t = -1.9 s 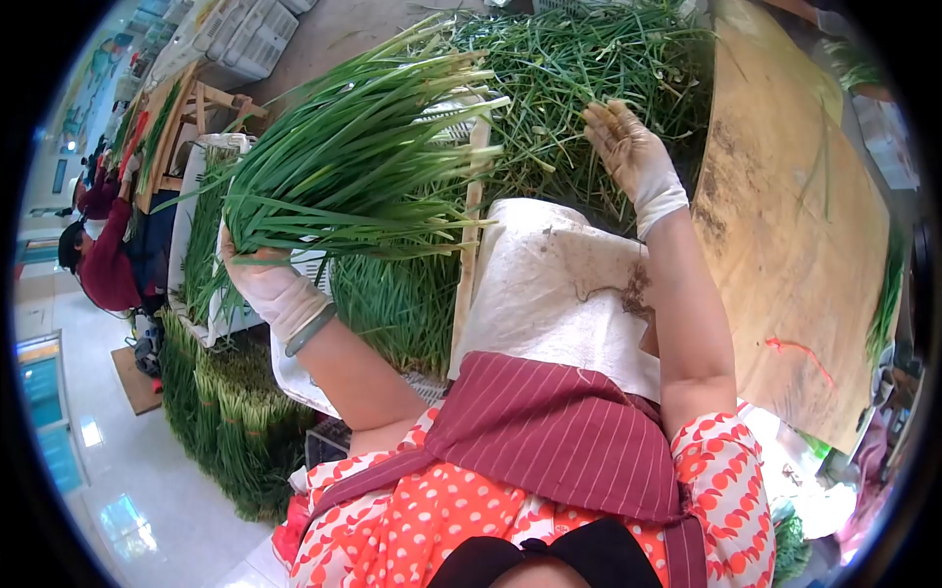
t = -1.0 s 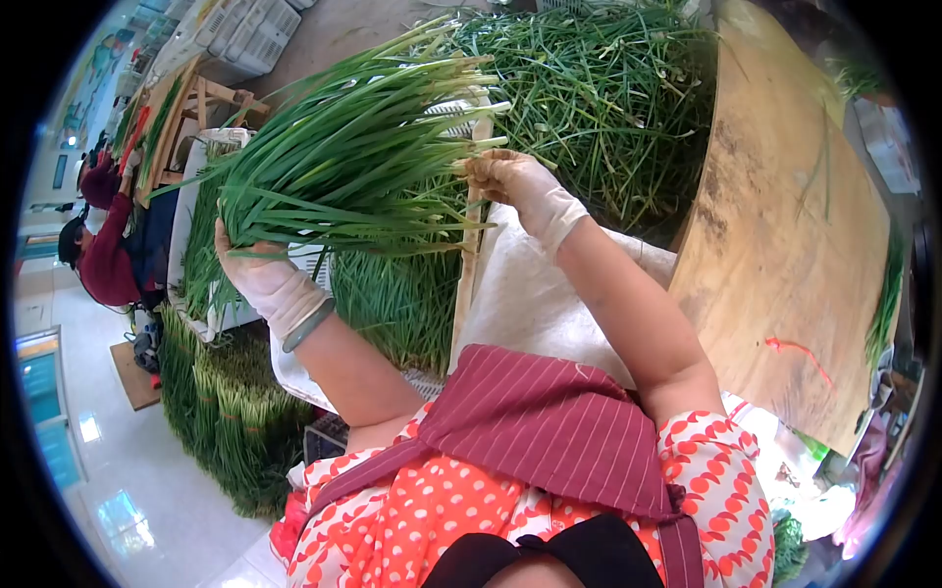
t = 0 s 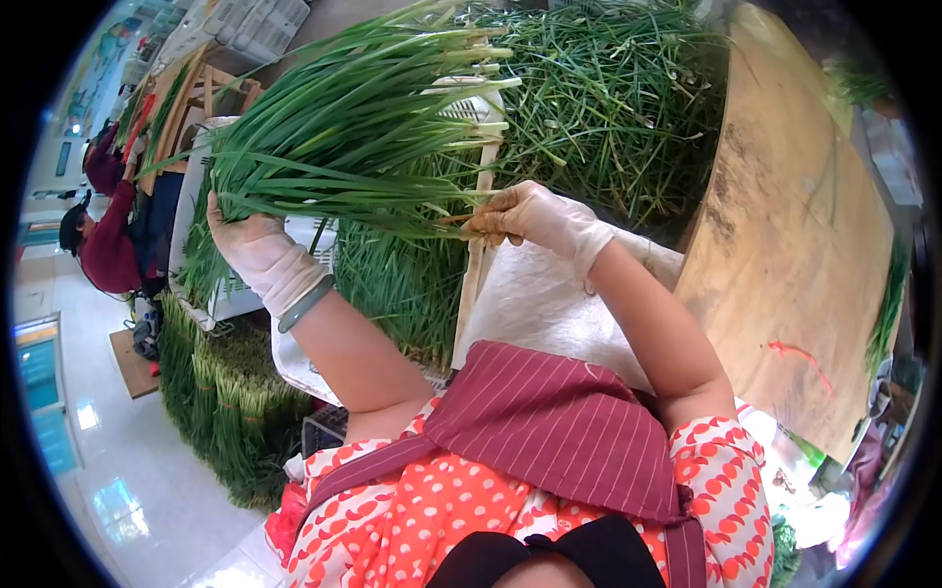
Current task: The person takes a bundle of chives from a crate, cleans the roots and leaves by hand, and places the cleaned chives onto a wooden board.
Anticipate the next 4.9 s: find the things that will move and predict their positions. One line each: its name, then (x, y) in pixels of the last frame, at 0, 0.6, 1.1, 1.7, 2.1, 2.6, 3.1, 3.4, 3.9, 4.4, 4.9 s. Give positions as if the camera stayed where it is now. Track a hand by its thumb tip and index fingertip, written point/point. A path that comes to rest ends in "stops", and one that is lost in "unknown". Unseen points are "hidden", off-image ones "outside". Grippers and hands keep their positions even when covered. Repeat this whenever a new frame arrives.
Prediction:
bunch of green chives: (347, 135) (344, 148) (353, 153) (352, 161) (358, 161) (357, 161) (359, 165) (358, 166) (356, 159) (362, 168) (368, 162)
left hand: (213, 192)/(218, 170) (209, 213)/(217, 188) (222, 202)/(227, 176) (219, 209)/(224, 183) (222, 206)/(235, 180) (225, 210)/(228, 184) (229, 206)/(232, 186) (225, 207)/(231, 185) (218, 217)/(225, 190) (219, 213)/(235, 174) (222, 205)/(231, 182)
right hand: (475, 228)/(475, 230) (642, 112)/(640, 96) (450, 101)/(473, 79) (604, 81)/(596, 86) (538, 92)/(539, 95) (497, 99)/(489, 125) (606, 80)/(606, 62) (496, 118)/(494, 114) (550, 103)/(549, 74) (473, 111)/(470, 113) (633, 75)/(617, 75)

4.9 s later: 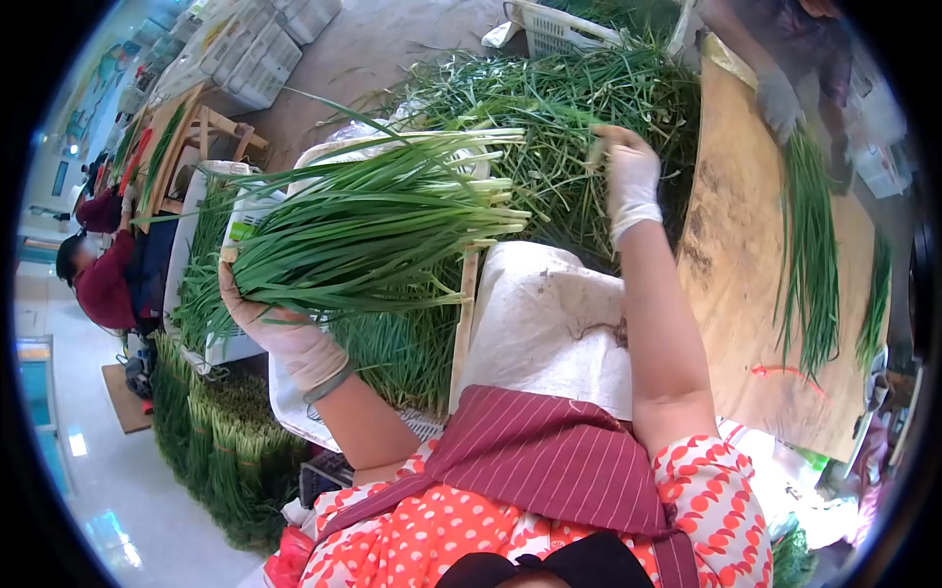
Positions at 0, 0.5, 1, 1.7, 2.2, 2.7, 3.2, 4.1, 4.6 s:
bunch of green chives: (362, 226) (359, 229) (371, 227) (388, 216) (398, 220) (363, 228) (348, 222) (385, 163) (392, 137)
left hand: (226, 265)/(235, 243) (221, 270)/(228, 251) (223, 280)/(227, 261) (235, 271)/(239, 246) (240, 264)/(246, 241) (222, 287)/(225, 257) (214, 276)/(210, 260) (217, 220)/(222, 184) (245, 173)/(245, 146)
right hand: (608, 127)/(593, 128) (461, 193)/(460, 186) (495, 194)/(482, 176) (499, 183)/(508, 157) (570, 145)/(567, 137) (513, 180)/(508, 153) (637, 127)/(612, 120) (640, 161)/(625, 155) (522, 179)/(524, 164)

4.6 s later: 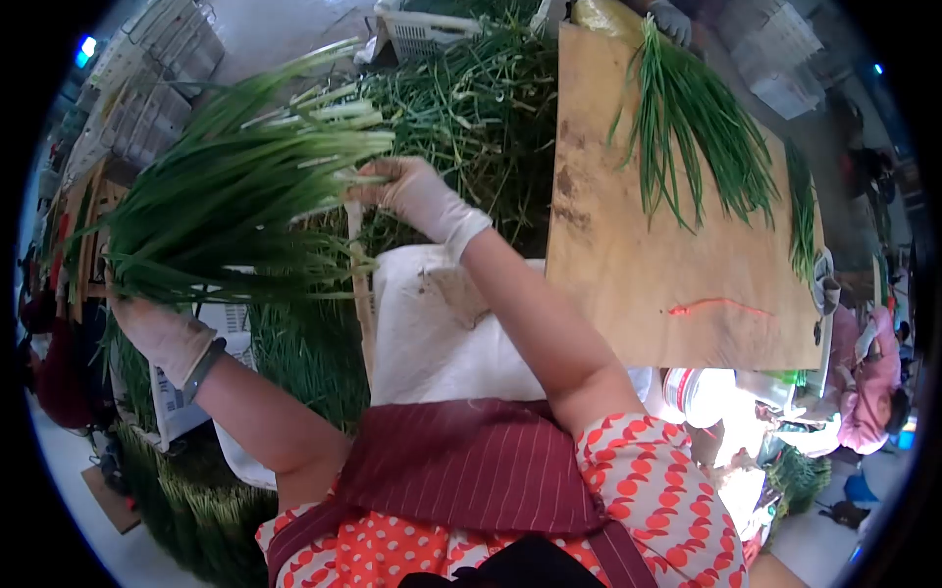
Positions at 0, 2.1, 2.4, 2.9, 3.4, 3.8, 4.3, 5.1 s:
bunch of green chives: (233, 197) (159, 245) (141, 249) (184, 315) (179, 287) (179, 263) (177, 263) (196, 269)
right hand: (354, 198)/(359, 182) (323, 154)/(318, 156) (337, 181)/(348, 163) (428, 301)/(423, 290) (359, 258)/(354, 232) (260, 290)/(256, 293) (438, 191)/(435, 158) (488, 199)/(474, 165)

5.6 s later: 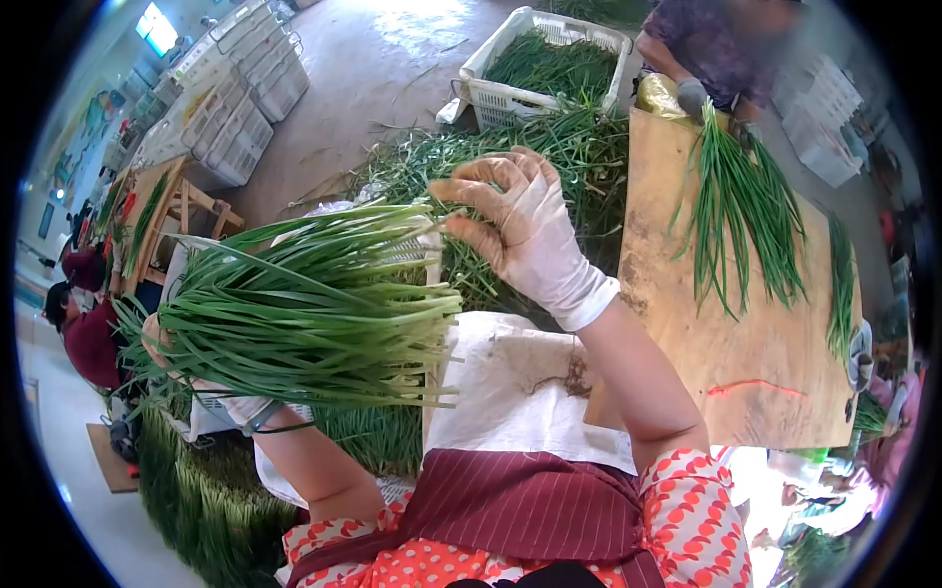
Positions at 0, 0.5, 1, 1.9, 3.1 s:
bunch of green chives: (297, 312) (277, 346) (277, 384) (279, 395) (281, 409)
left hand: (208, 306)/(168, 304) (139, 393)/(128, 388) (125, 393)/(130, 411) (128, 409)/(133, 427) (128, 439)/(137, 462)
right hand: (449, 228)/(439, 191) (568, 187)/(557, 172) (394, 317)/(371, 283) (378, 300)/(363, 282) (368, 344)/(343, 323)

